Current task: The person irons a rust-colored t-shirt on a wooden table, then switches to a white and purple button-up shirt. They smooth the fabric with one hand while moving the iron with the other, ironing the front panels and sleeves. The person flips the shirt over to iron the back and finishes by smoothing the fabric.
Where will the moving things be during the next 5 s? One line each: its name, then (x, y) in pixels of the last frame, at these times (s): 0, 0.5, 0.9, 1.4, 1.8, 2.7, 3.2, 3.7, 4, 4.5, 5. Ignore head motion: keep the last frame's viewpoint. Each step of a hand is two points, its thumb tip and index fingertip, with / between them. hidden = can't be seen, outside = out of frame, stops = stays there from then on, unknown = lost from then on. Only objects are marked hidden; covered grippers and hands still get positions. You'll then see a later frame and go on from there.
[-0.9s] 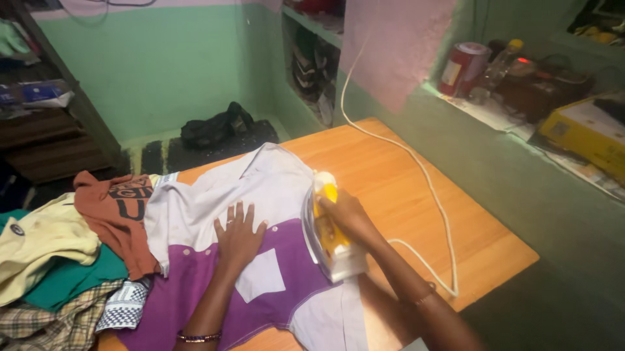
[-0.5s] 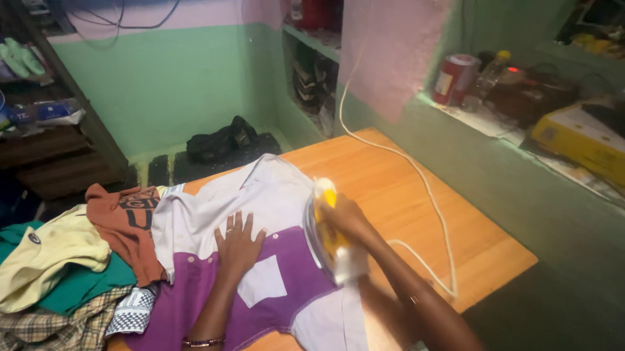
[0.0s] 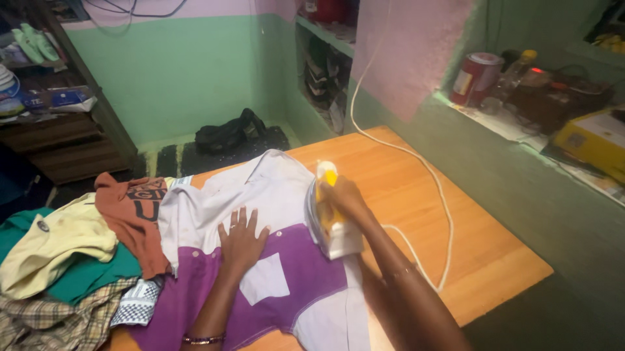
yellow and white clothes iron: (330, 213) (343, 230) (339, 207) (384, 198) (412, 172) (444, 202) (442, 207) (439, 211) stops
white and purple button-up shirt: (254, 239) (254, 239) (254, 239) (254, 239) (254, 239) (254, 239) (261, 249) (261, 261) (254, 275) (227, 316) (308, 253)
left hand: (267, 229)/(253, 210) (266, 228)/(250, 208) (266, 228)/(250, 208) (266, 226)/(250, 206) (266, 225)/(249, 205) (269, 231)/(263, 225) (363, 279)/(359, 275) (332, 269)/(330, 269) (300, 285)/(294, 280) (103, 296)/(100, 286) outside
right hand: (322, 183)/(329, 196) (333, 203)/(337, 218) (330, 180)/(335, 194) (380, 171)/(381, 181) (420, 161)/(423, 158) (439, 235)/(443, 216) (443, 246)/(437, 237) (458, 289)/(460, 280) (369, 279)/(374, 253) (366, 179)/(359, 171) (441, 46)/(432, 40)

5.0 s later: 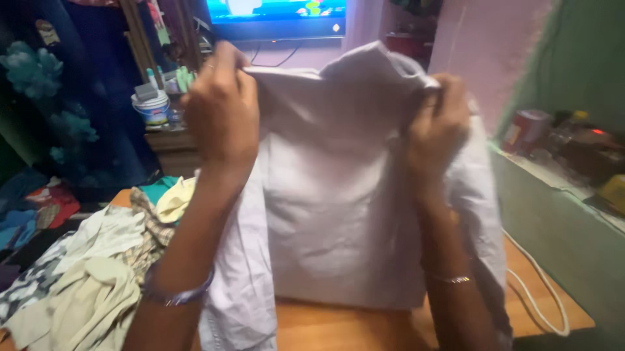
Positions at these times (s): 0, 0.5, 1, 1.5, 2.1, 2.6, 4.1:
white and purple button-up shirt: (342, 190) (337, 221) (330, 216) (329, 237) (328, 242) (327, 229) (327, 229)
left hand: (238, 73)/(237, 69) (297, 226)/(297, 198) (291, 250)/(297, 243) (291, 280)/(295, 278) (272, 217)/(265, 217) (306, 255)/(295, 235) (290, 216)/(278, 204)
right hand: (432, 90)/(430, 87) (379, 193)/(380, 186) (373, 241)/(376, 238) (390, 275)/(397, 271) (358, 267)/(367, 260) (342, 261)/(350, 238) (353, 215)/(368, 205)

